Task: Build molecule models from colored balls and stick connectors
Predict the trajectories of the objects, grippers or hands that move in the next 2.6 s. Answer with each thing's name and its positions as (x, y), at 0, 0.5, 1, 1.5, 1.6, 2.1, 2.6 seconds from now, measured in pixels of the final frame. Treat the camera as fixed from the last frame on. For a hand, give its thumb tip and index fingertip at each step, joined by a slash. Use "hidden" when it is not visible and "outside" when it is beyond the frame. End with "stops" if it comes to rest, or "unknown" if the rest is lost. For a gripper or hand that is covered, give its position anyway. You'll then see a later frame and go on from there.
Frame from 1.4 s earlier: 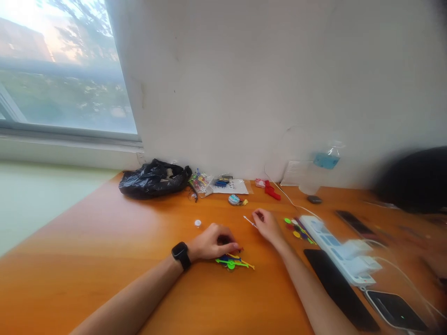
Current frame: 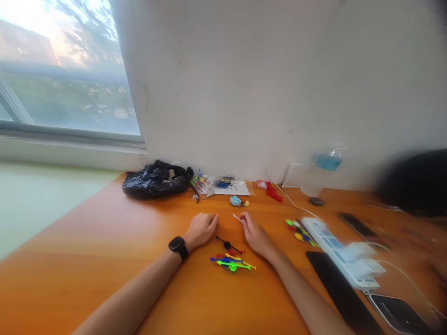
white plastic arrow stick: (240, 219) (234, 218) (234, 221) (231, 219) (231, 221) (230, 224) (229, 225)
left hand: (218, 217)/(215, 228) (217, 217)/(218, 215) (221, 218)/(220, 215) (224, 220)/(222, 217) (223, 221)/(222, 219) (220, 214)/(219, 215) (220, 215)/(220, 214)

